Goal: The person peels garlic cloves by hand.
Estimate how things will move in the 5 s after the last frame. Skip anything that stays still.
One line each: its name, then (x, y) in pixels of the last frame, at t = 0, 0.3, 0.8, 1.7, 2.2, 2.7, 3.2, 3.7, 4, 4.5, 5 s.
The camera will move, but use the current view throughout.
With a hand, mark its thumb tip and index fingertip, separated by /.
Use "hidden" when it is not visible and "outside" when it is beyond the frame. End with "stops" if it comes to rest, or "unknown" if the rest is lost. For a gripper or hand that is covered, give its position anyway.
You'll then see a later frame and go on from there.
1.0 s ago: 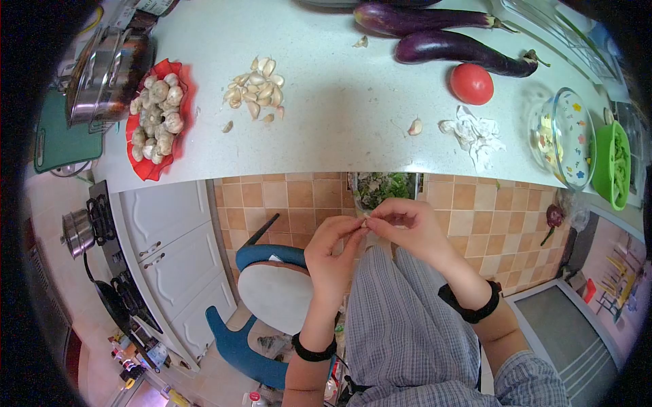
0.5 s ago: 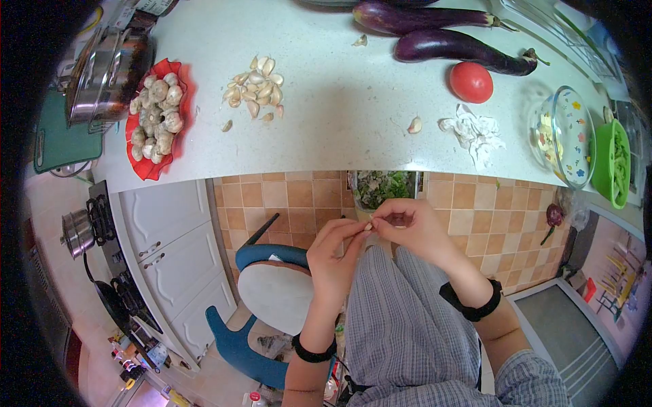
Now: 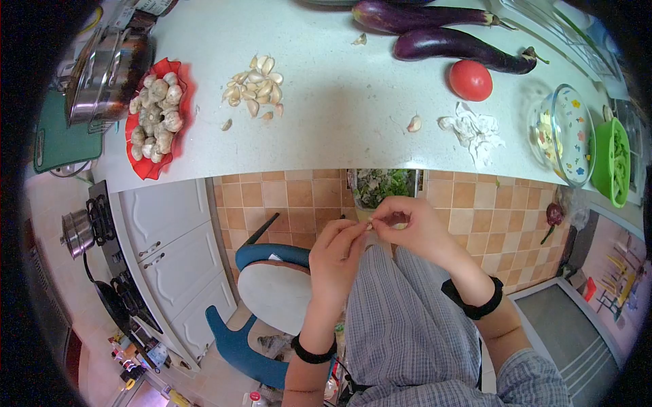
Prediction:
small garlic clove: (369, 225) (366, 223) (364, 220) (371, 220) (381, 217) (377, 215) (370, 217) (373, 219) (374, 223) (379, 219) (381, 215)
left hand: (364, 236)/(362, 227) (363, 232)/(362, 222) (360, 230)/(359, 218) (362, 233)/(366, 213) (377, 229)/(376, 212) (373, 227)/(371, 211) (365, 224)/(364, 211) (368, 226)/(368, 211) (372, 230)/(374, 214) (375, 229)/(375, 214) (381, 226)/(376, 214)
right hand: (378, 226)/(377, 223) (375, 220)/(372, 221) (374, 220)/(370, 220) (379, 220)/(375, 218) (388, 217)/(382, 214) (383, 216)/(378, 213) (380, 217)/(374, 215) (383, 227)/(387, 215) (388, 233)/(385, 224) (392, 226)/(393, 215) (391, 220)/(395, 210)

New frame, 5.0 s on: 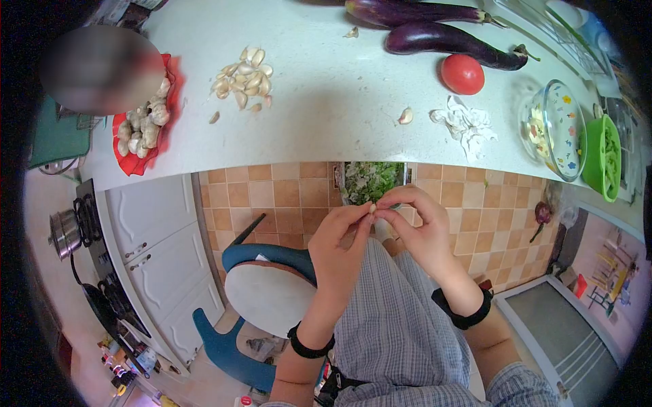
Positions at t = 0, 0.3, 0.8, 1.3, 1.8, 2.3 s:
small garlic clove: (373, 208) (377, 205) (387, 200) (375, 192) (386, 194) (390, 197)
left hand: (373, 219)/(368, 207) (372, 216)/(370, 202) (381, 207)/(380, 190) (369, 194)/(372, 185) (382, 204)/(384, 187) (382, 207)/(388, 186)
right hand: (384, 213)/(388, 202) (387, 208)/(390, 196) (396, 203)/(395, 189) (401, 200)/(400, 190) stops

